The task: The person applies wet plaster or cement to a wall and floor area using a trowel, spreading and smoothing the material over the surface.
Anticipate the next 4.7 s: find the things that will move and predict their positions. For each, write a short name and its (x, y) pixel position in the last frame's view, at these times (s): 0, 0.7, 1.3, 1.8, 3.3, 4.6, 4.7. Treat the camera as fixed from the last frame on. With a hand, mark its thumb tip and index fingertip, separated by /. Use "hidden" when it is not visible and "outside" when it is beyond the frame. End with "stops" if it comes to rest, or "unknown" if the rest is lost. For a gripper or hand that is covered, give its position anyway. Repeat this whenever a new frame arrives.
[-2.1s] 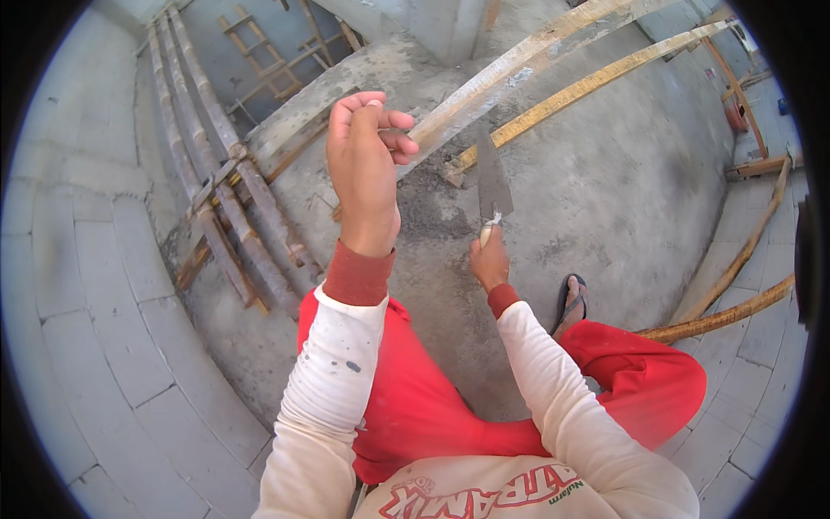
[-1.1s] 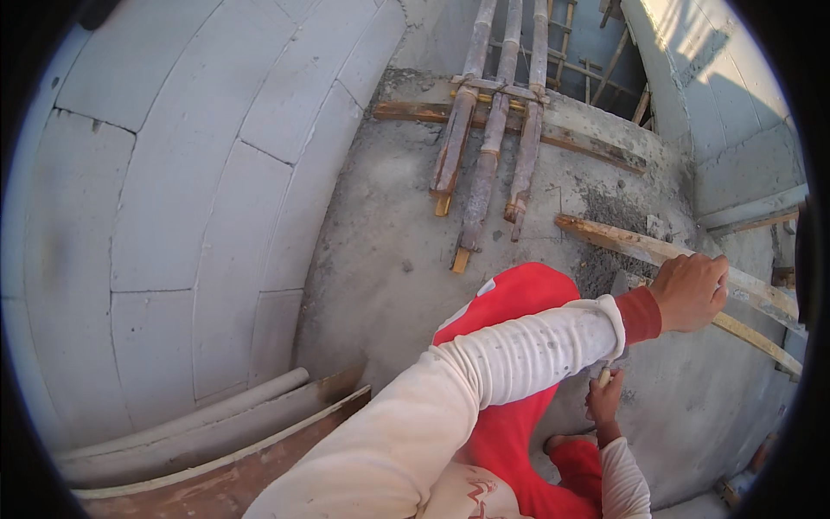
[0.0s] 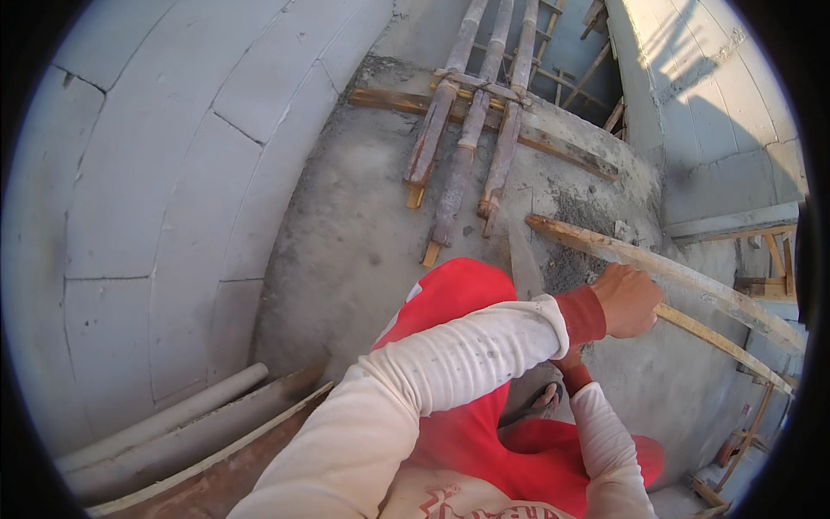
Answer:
metal trowel with pale handle: (525, 270) (408, 315) (330, 341) (315, 303) (401, 160) (373, 197) (383, 194)
left hand: (648, 317)/(640, 306) (605, 309)/(604, 298) (540, 266)/(540, 267) (521, 257)/(521, 254) (471, 250)/(468, 229) (490, 234)/(489, 213) (491, 233)/(488, 211)
right hand: (535, 336)/(541, 313) (482, 338)/(478, 314) (447, 340)/(446, 322) (355, 322)/(362, 310) (374, 186)/(372, 202) (376, 227)/(379, 233) (382, 229)/(385, 235)

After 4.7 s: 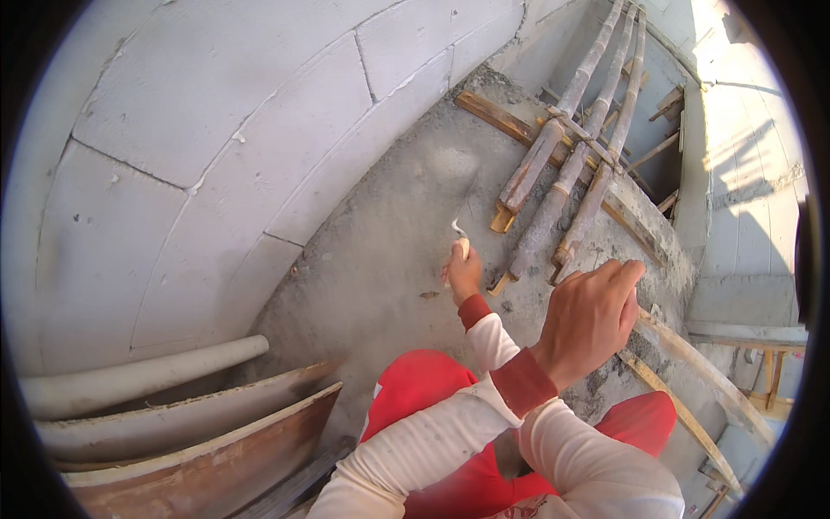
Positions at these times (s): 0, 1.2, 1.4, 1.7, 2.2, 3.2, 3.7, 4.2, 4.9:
metal trowel with pale handle: (466, 208) (484, 341) (524, 347) (483, 341) (576, 302) (549, 313) (595, 327) (586, 325) (544, 274)
left hand: (626, 288)/(634, 269) (653, 336)/(655, 328) (643, 349)/(646, 342) (645, 369)/(649, 364) (644, 370)/(649, 364) (641, 366)/(648, 359) (627, 386)/(636, 363) (663, 440)/(679, 415) (646, 440)/(659, 419)
right hand: (454, 243)/(452, 250) (515, 396)/(513, 385) (543, 409)/(542, 396) (540, 385)/(543, 369) (580, 364)/(585, 351) (568, 348)/(577, 341) (610, 360)/(615, 351) (595, 361)/(601, 346) (565, 289)/(568, 280)

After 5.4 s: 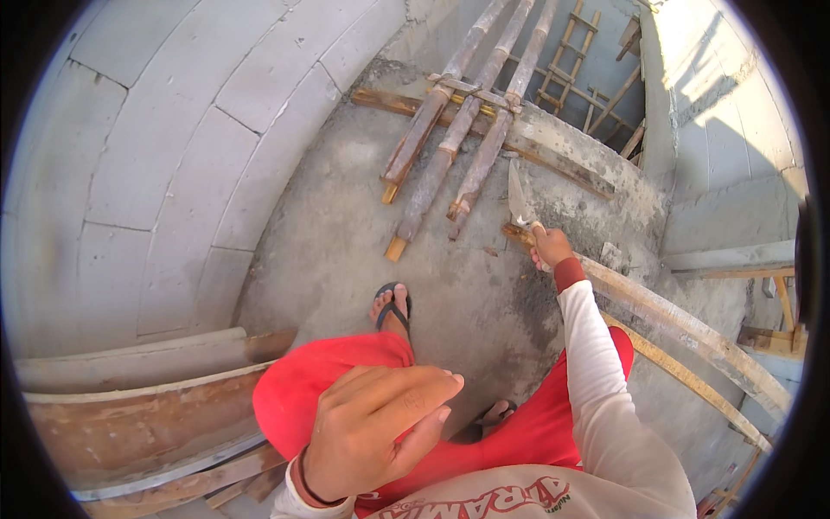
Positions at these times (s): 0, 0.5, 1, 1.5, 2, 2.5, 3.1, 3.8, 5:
metal trowel with pale handle: (519, 199) (481, 219) (465, 200) (469, 210) (506, 206) (481, 213) (522, 203) (541, 212) (472, 312)
left hand: (438, 410)/(450, 386) (459, 466)/(482, 429) (470, 461)/(502, 427) (464, 480)/(497, 445) (478, 481)/(513, 444) (467, 489)/(506, 454) (476, 485)/(514, 456) (487, 492)/(527, 469) (511, 487)/(539, 464)
right hand: (530, 228)/(533, 242) (511, 221)/(513, 210) (490, 222)/(503, 221) (490, 225)/(508, 225) (499, 235)/(497, 253) (496, 231)/(510, 232) (529, 236)/(521, 251) (567, 243)/(578, 235) (507, 352)/(511, 339)

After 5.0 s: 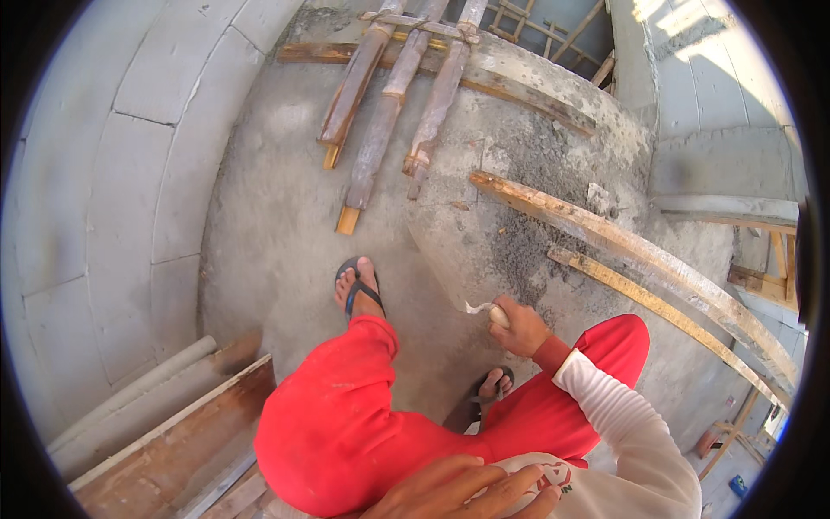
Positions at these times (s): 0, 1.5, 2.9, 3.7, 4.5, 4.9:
metal trowel with pale handle: (447, 279) (504, 285) (583, 247) (555, 282) (507, 345) (473, 342)
left hand: outside/(556, 495) (513, 518)/(554, 485) (523, 476)/(555, 438) (497, 423)/(525, 392) (454, 447)/(494, 415) (459, 448)/(497, 415)
right hand: (494, 320)/(497, 304) (551, 318)/(556, 310) (624, 265)/(627, 259) (584, 315)/(588, 308) (555, 351)/(557, 345) (531, 345)/(532, 333)

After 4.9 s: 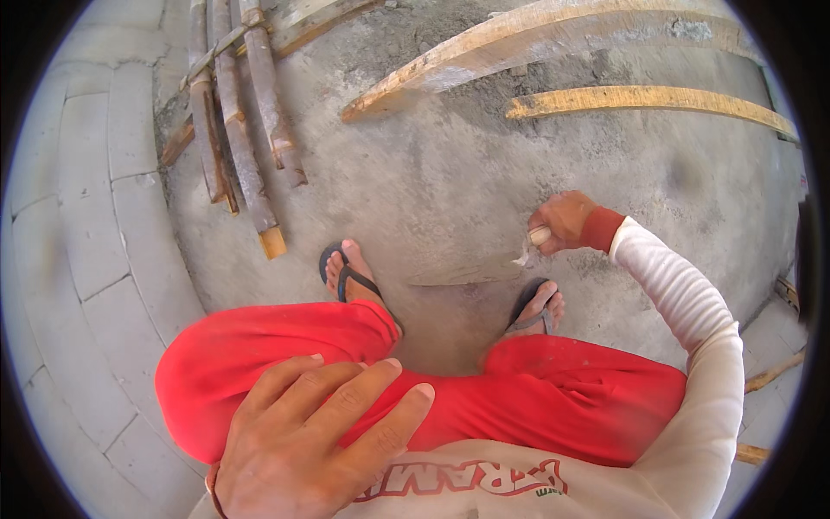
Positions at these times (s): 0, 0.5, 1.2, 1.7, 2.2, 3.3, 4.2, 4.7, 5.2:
metal trowel with pale handle: (480, 272) (512, 189) (535, 69) (549, 67) (531, 150) (475, 130) (521, 174) (518, 199) (509, 207)
left hand: (393, 454)/(416, 401) (392, 449)/(418, 398) (393, 449)/(420, 400) (397, 449)/(428, 399) (395, 443)/(430, 396) (381, 411)/(402, 354) (392, 390)/(440, 338) (451, 412)/(498, 360) (446, 414)/(495, 363)
right hand: (550, 237)/(544, 223) (578, 184)/(588, 168) (588, 71)/(598, 57) (581, 72)/(591, 50) (586, 189)/(593, 170) (523, 172)/(525, 178) (530, 249)/(537, 229) (527, 276)/(540, 250) (527, 287)/(532, 260)

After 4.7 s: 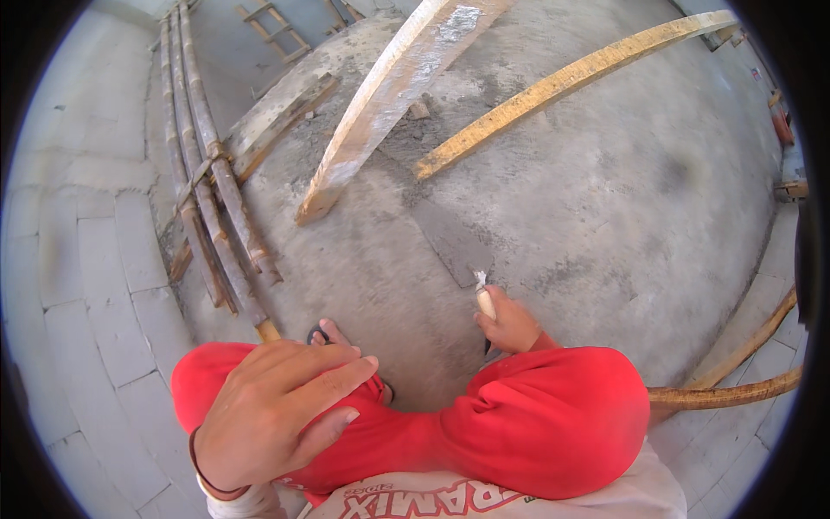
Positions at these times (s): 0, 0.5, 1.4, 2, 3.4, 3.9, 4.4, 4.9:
metal trowel with pale handle: (456, 247) (448, 256) (400, 199) (436, 159) (466, 89) (455, 84) (453, 33) (417, 35)
left hand: (348, 416)/(363, 368) (344, 418)/(363, 371) (343, 434)/(357, 392) (309, 352)/(313, 265) (271, 130)/(293, 128) (249, 128)/(271, 129) (268, 127)/(281, 126) (140, 99)/(168, 127)
right hand: (485, 312)/(494, 284) (485, 322)/(487, 296) (438, 227)/(432, 232) (457, 221)/(459, 215) (488, 127)/(497, 126) (490, 108)/(498, 97) (490, 82)/(495, 64) (451, 79)/(455, 62)

